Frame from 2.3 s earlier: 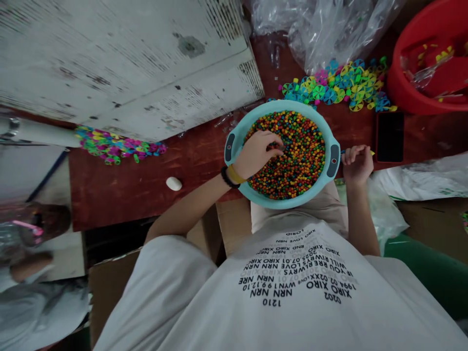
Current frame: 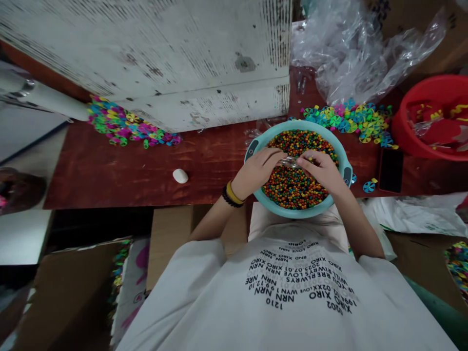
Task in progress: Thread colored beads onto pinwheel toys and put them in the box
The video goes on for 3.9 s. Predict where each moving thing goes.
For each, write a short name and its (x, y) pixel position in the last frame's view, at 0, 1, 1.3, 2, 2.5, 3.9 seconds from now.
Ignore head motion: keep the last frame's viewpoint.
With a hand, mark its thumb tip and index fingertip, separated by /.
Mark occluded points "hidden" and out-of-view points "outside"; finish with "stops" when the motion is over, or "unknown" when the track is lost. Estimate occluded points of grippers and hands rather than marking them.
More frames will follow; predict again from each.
clear plastic bead tube: (290, 162) (284, 165) (272, 158) (241, 160) hidden hidden
clear plastic bead tube: (309, 159) (304, 169) (301, 167) hidden hidden hidden
left hand: (277, 164)/(287, 157) (271, 167)/(282, 161) (266, 166)/(274, 159) (238, 169)/(245, 163) (264, 163)/(264, 163) (287, 154)/(291, 155)
right hand: (294, 158)/(303, 170) (290, 170)/(296, 180) (291, 166)/(290, 173) (362, 119)/(360, 120) (336, 142)/(337, 142) (294, 181)/(293, 184)

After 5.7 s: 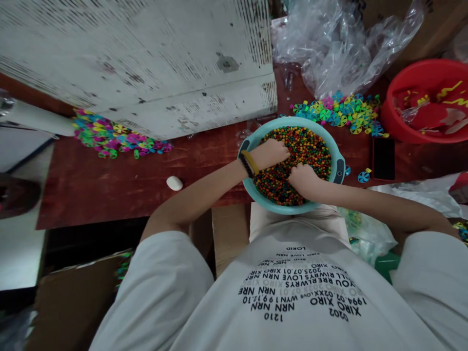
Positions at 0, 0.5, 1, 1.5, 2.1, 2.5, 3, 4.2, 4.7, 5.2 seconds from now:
clear plastic bead tube: hidden (301, 143) (281, 142) (287, 141) (294, 141) hidden hidden (290, 152) (293, 156) (291, 149)
left hand: (285, 156)/(284, 160) (302, 149)/(303, 147) (282, 137)/(284, 142) (296, 157)/(296, 163) (292, 143)/(293, 140) (295, 156)/(296, 154) (306, 160)/(307, 162) (288, 157)/(288, 151) (244, 121)/(246, 124) (293, 110)/(296, 112)
right hand: (296, 178)/(295, 183) (281, 175)/(276, 176) (298, 162)/(292, 162) (284, 177)/(279, 179) (298, 168)/(296, 170) (293, 174)/(291, 176) (279, 178)/(274, 180) (289, 160)/(294, 152) (289, 162)/(294, 154) (289, 157)/(294, 151)

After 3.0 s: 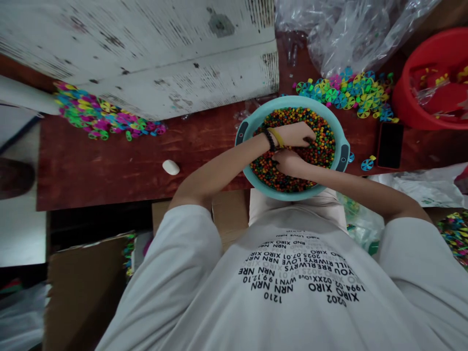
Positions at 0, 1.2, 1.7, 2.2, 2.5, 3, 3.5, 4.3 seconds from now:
green pinwheel with pink cap: hidden hidden hidden hidden (300, 72) (304, 92) (296, 98) (287, 99)
clear plastic bead tube: hidden (291, 135) (294, 139) (292, 131) (295, 127) (301, 120) (301, 124) (293, 131)
clear plastic bead tube: hidden (302, 136) (301, 139) (301, 134) (304, 132) (312, 128) stops
left hand: (308, 145)/(308, 147) (288, 139)/(288, 134) (240, 99)/(242, 103) (295, 89)/(298, 92) (297, 84)/(300, 77) (303, 105)/(305, 102) (298, 109)/(301, 104) (294, 108)/(301, 114)
right hand: (278, 163)/(273, 166) (289, 144)/(295, 134) (289, 145)/(294, 137) (290, 140)/(295, 133) (292, 136)/(295, 130) (300, 129)/(303, 125) (299, 130)/(302, 126) (293, 137)/(291, 130)

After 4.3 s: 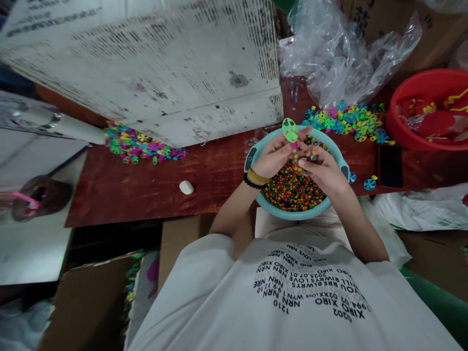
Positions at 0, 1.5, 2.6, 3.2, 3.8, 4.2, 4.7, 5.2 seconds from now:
green pinwheel with pink cap: (290, 132) (272, 144) (245, 240) (265, 184) (61, 288) hidden hidden hidden
clear plastic bead tube: (295, 156) (286, 174) (285, 231) (282, 189) (154, 250) hidden hidden hidden
clear plastic bead tube: (312, 156) (301, 160) hidden (303, 189) (292, 196) (325, 174) (343, 181) (345, 171)
left hand: (296, 139)/(303, 141) (274, 152)/(283, 157) (266, 271)/(283, 261) (274, 188)/(283, 187) (126, 269)/(137, 266) (177, 204)/(184, 202) unknown
right hand: (296, 162)/(294, 155) (286, 170)/(296, 169) (287, 238)/(284, 235) (281, 194)/(295, 192) (276, 205)/(279, 204) (306, 176)/(318, 179) (325, 178)/(331, 185) (327, 170)/(337, 173)

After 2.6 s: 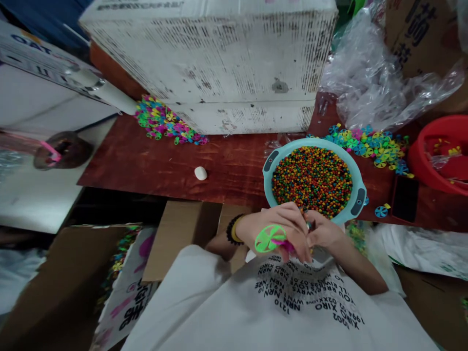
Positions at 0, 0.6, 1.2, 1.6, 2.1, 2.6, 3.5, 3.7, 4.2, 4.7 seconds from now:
green pinwheel with pink cap: (271, 239) (291, 188) (100, 244) hidden hidden hidden hidden hidden hidden hidden
green pinwheel with pink cap: hidden hidden hidden hidden hidden (362, 116) (301, 179) (298, 178) (287, 192) (275, 188)
clear plastic bead tube: (306, 239) (304, 197) (178, 228) hidden hidden hidden hidden hidden hidden hidden
clear plastic bead tube: hidden (323, 201) (312, 205) (346, 191) (363, 201) (366, 193) (312, 197) (308, 197) (297, 215) (288, 211)
left hand: (293, 274)/(304, 268) (301, 194)/(306, 195) (151, 240)/(163, 240) (198, 188)/(206, 187) unknown
right hand: (304, 246)/(297, 241) (301, 201)/(314, 202) (294, 211)/(297, 210) (327, 188)/(338, 195) (345, 195)/(349, 203) (349, 188)/(357, 193) (301, 193)/(299, 190) (297, 197)/(296, 189) unknown

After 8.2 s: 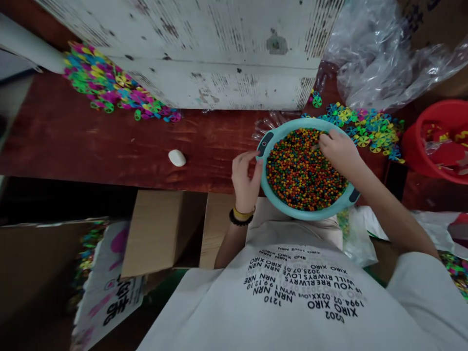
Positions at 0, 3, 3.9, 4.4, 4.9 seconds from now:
left hand: (262, 162)/(261, 155) (278, 174)/(281, 173) (279, 181)/(287, 167) (284, 175)/(287, 170) (276, 173)/(280, 172)
right hand: (320, 149)/(318, 155) (295, 180)/(298, 178) unknown

